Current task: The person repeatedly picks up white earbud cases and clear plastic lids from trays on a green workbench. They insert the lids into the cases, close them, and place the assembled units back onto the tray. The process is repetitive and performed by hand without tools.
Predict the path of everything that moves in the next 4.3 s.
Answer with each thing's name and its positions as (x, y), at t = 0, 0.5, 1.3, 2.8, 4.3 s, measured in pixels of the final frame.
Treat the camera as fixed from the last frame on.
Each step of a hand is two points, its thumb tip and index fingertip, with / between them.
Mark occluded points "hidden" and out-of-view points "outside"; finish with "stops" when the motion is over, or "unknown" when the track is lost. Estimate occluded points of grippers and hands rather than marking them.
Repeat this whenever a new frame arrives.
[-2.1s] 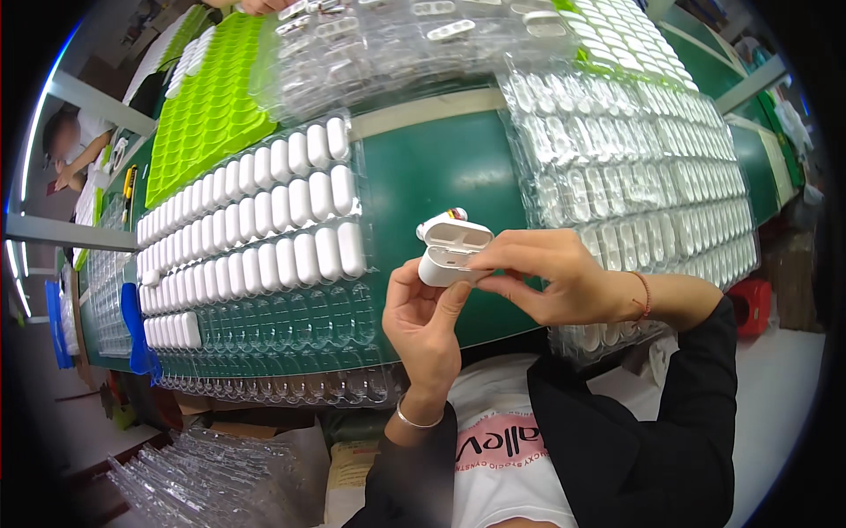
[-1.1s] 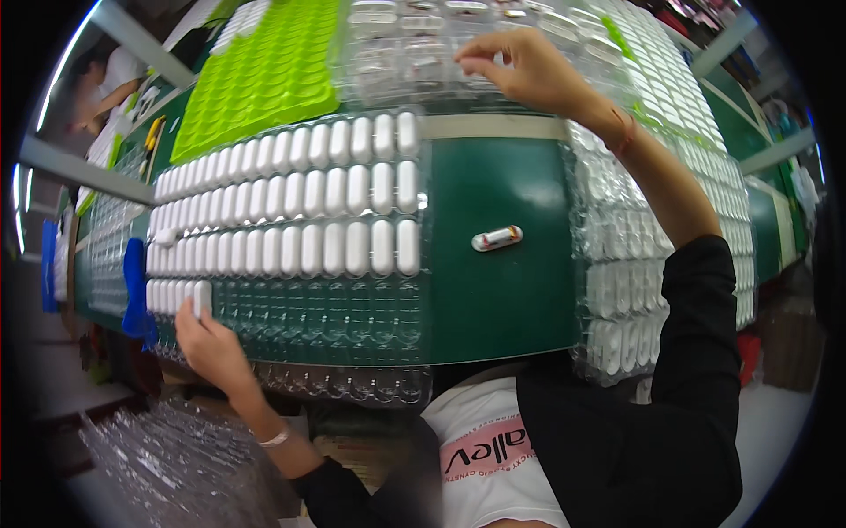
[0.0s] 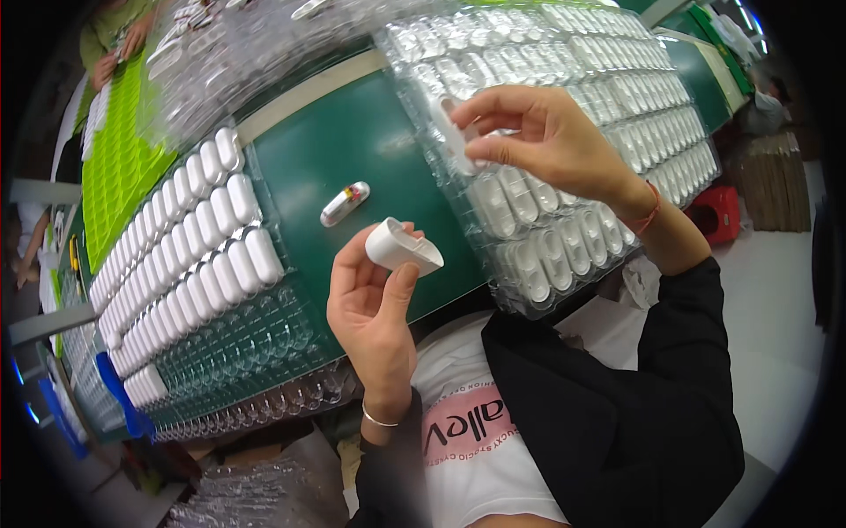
white earbud case body: (402, 248) (375, 256) (374, 251) (394, 251) (389, 271)
white earbud case lid: (456, 132) (398, 213) (397, 215) (395, 213) (390, 228)
left hand: (407, 265)/(377, 227) (390, 272)/(347, 231) (384, 266)/(351, 228) (399, 266)/(375, 231) (397, 292)/(364, 242)
right hand: (479, 150)/(460, 121) (422, 241)/(398, 216) (419, 239)/(396, 216) (420, 235)/(419, 229) (406, 251)/(386, 225)

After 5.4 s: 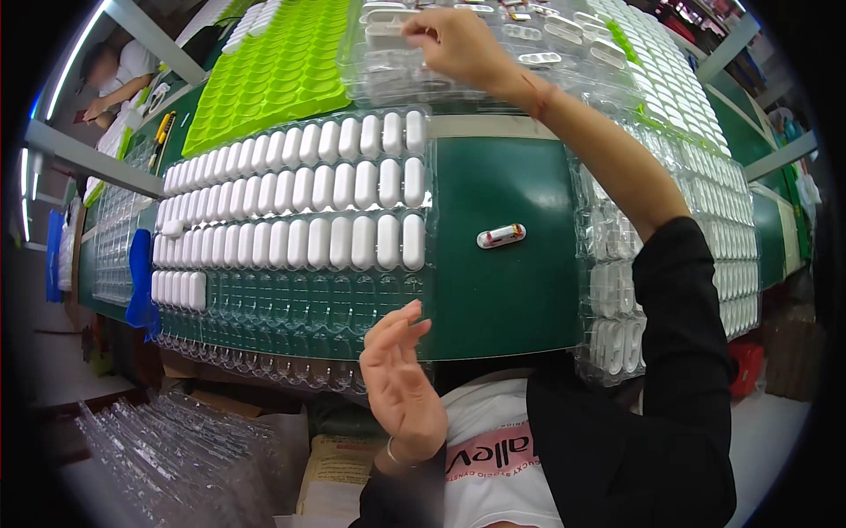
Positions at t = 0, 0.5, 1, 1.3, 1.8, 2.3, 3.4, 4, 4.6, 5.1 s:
white earbud case body: (198, 290) (200, 286) (281, 304) (504, 371) (545, 316) (542, 302) (555, 300) (543, 298) (417, 128) (378, 52)
white earbud case lid: hidden hidden hidden hidden (672, 247) (583, 282) (578, 268) (565, 264) (421, 104) (378, 38)
left hand: (406, 370)/(399, 317) (204, 299)/(194, 291) (292, 314)/(273, 296) (507, 373)/(514, 354) (556, 329)/(546, 287) (548, 310)/(540, 270) (563, 313)/(552, 272) (553, 312)/(536, 267) (436, 324)/(388, 286) (293, 333)/(280, 322)
right hand: (417, 41)/(411, 34) (450, 71)/(440, 63) (713, 185)/(699, 203) (701, 257)/(707, 272) (673, 255)/(670, 257) (585, 285)/(579, 274) (585, 285)/(589, 280) (572, 294)/(570, 280) (452, 145)/(438, 131) (403, 51)/(402, 47)

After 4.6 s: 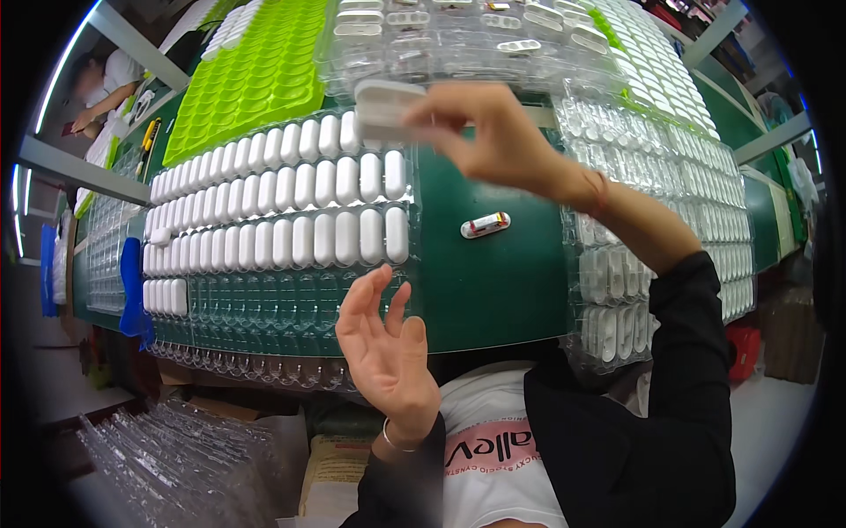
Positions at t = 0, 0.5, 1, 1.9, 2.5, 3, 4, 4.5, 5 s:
white earbud case body: (389, 121) (348, 50) hidden hidden hidden hidden hidden hidden hidden
white earbud case lid: (390, 96) (349, 35) hidden hidden hidden hidden hidden hidden hidden
white earbud case body: (178, 297) (178, 297) (167, 296) (530, 332) (515, 288) (511, 287) (517, 298) (510, 294) (518, 295)
white earbud case lid: hidden hidden hidden (618, 178) (551, 257) (550, 262) (543, 272) (539, 276) (543, 268)
left hand: (414, 317)/(364, 282) (276, 335)/(262, 325) (164, 298)/(156, 290) (532, 348)/(519, 310) (503, 299)/(496, 261) (505, 299)/(490, 258) (519, 317)/(495, 281) (498, 306)/(486, 267) (510, 302)/(498, 273)
right hand: (424, 136)/(409, 123) (373, 46)/(373, 43) (588, 228)/(582, 218) (625, 180)/(611, 177) (555, 270)/(544, 244) (553, 280)/(548, 254) (550, 297)/(540, 267) (546, 291)/(536, 272) (548, 283)/(545, 268)

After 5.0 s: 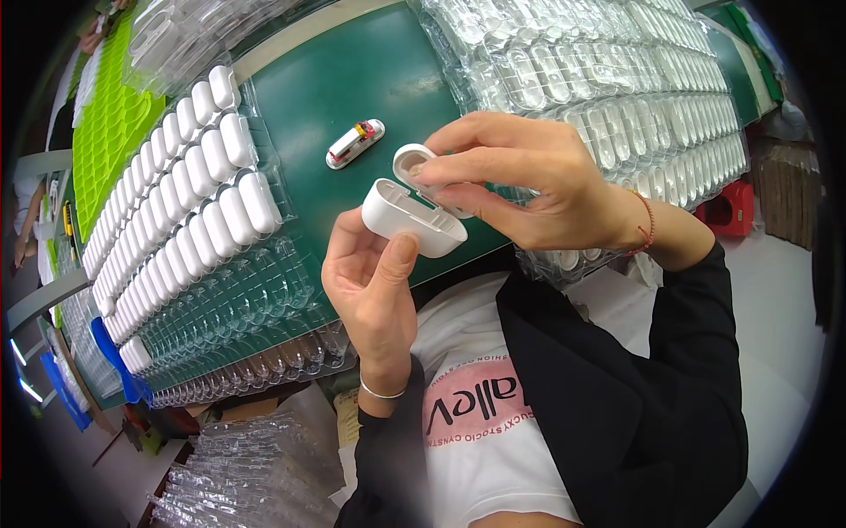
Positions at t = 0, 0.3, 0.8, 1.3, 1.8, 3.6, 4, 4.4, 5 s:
white earbud case body: (412, 220) (416, 217) (411, 220) (432, 217) (397, 227) hidden hidden hidden hidden
white earbud case lid: (428, 177) (420, 170) (431, 172) (436, 168) (382, 180) hidden hidden hidden hidden
white earbud case body: (141, 352) (141, 352) (141, 352) (141, 352) (141, 352) (138, 350) (119, 354) (409, 297) (418, 238)
left hand: (400, 236)/(385, 197) (425, 239)/(386, 207) (401, 240)/(382, 186) (442, 239)/(408, 199) (391, 246)/(365, 207) (141, 360)/(135, 358) (124, 356)/(115, 360) (401, 298)/(379, 276) (409, 253)/(388, 213)
right hand: (448, 193)/(427, 177) (456, 195)/(436, 180) (455, 196)/(429, 180) (469, 179)/(463, 178) (443, 209)/(417, 190) outside (621, 9)/outside (677, 88)/(680, 92) (590, 100)/(587, 89)

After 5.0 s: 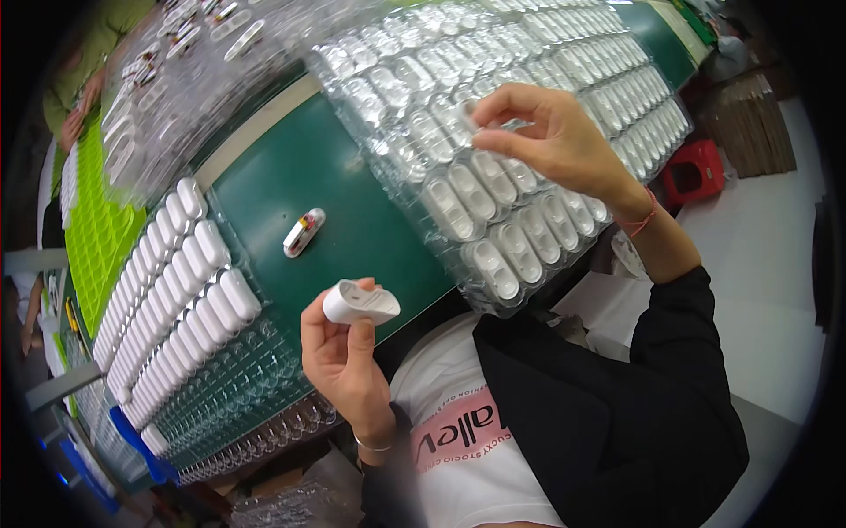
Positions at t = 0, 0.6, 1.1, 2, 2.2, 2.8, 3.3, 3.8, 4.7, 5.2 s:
white earbud case body: (360, 304) (331, 300) (336, 293) (354, 288) (357, 289) (351, 309) (242, 375) (214, 187) outside outside
white earbud case lid: (469, 120) (362, 244) (364, 244) (361, 246) (353, 245) (351, 263) (272, 315) (230, 148) outside outside
left hand: (358, 316)/(337, 287) (356, 306)/(322, 286) (356, 303)/(322, 281) (373, 300)/(344, 268) (384, 298)/(350, 273) (387, 319)/(350, 296) (317, 349)/(281, 343) (353, 343)/(341, 332) (390, 341)/(388, 332) (409, 330)/(408, 323)
right hand: (487, 139)/(485, 129) (384, 266)/(351, 241) (392, 261)/(355, 242) (380, 258)/(360, 250) (383, 263)/(369, 254) (390, 269)/(373, 269) (334, 345)/(301, 339) (271, 167)/(259, 161) outside outside

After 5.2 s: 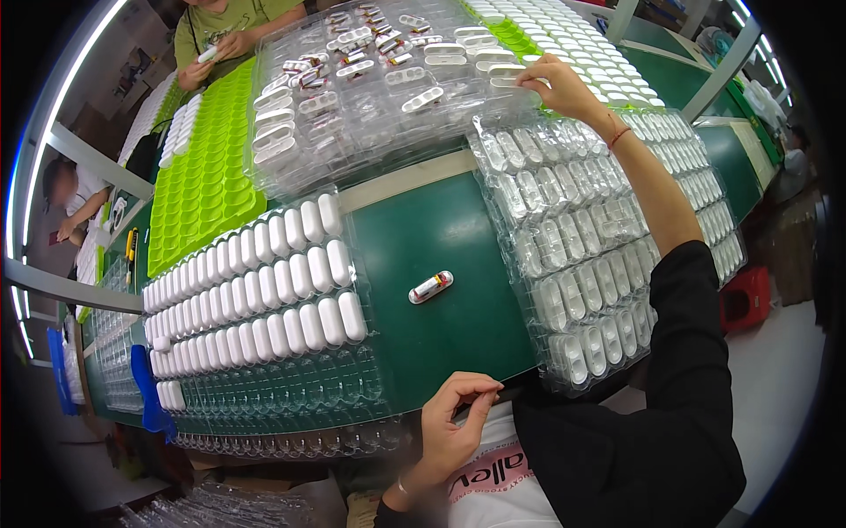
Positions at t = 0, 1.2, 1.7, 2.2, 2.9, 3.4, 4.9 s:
white earbud case body: (176, 395) (290, 429) (494, 383) (467, 349) (470, 344) (460, 344) (478, 353)
white earbud case lid: hidden hidden (652, 158) (500, 294) (486, 311) (483, 318) (477, 323)
left hand: (491, 393)/(495, 387) (293, 435)/(256, 415) (500, 397)/(474, 362) (476, 364)/(442, 325) (481, 357)/(446, 324) (470, 357)/(437, 324) (484, 369)/(459, 334)
right hand: (527, 85)/(522, 81) (654, 178)/(650, 173) (641, 155)/(644, 153) (513, 303)/(493, 281) (498, 335)/(481, 310) (496, 334)/(479, 315) (495, 342)/(482, 333)

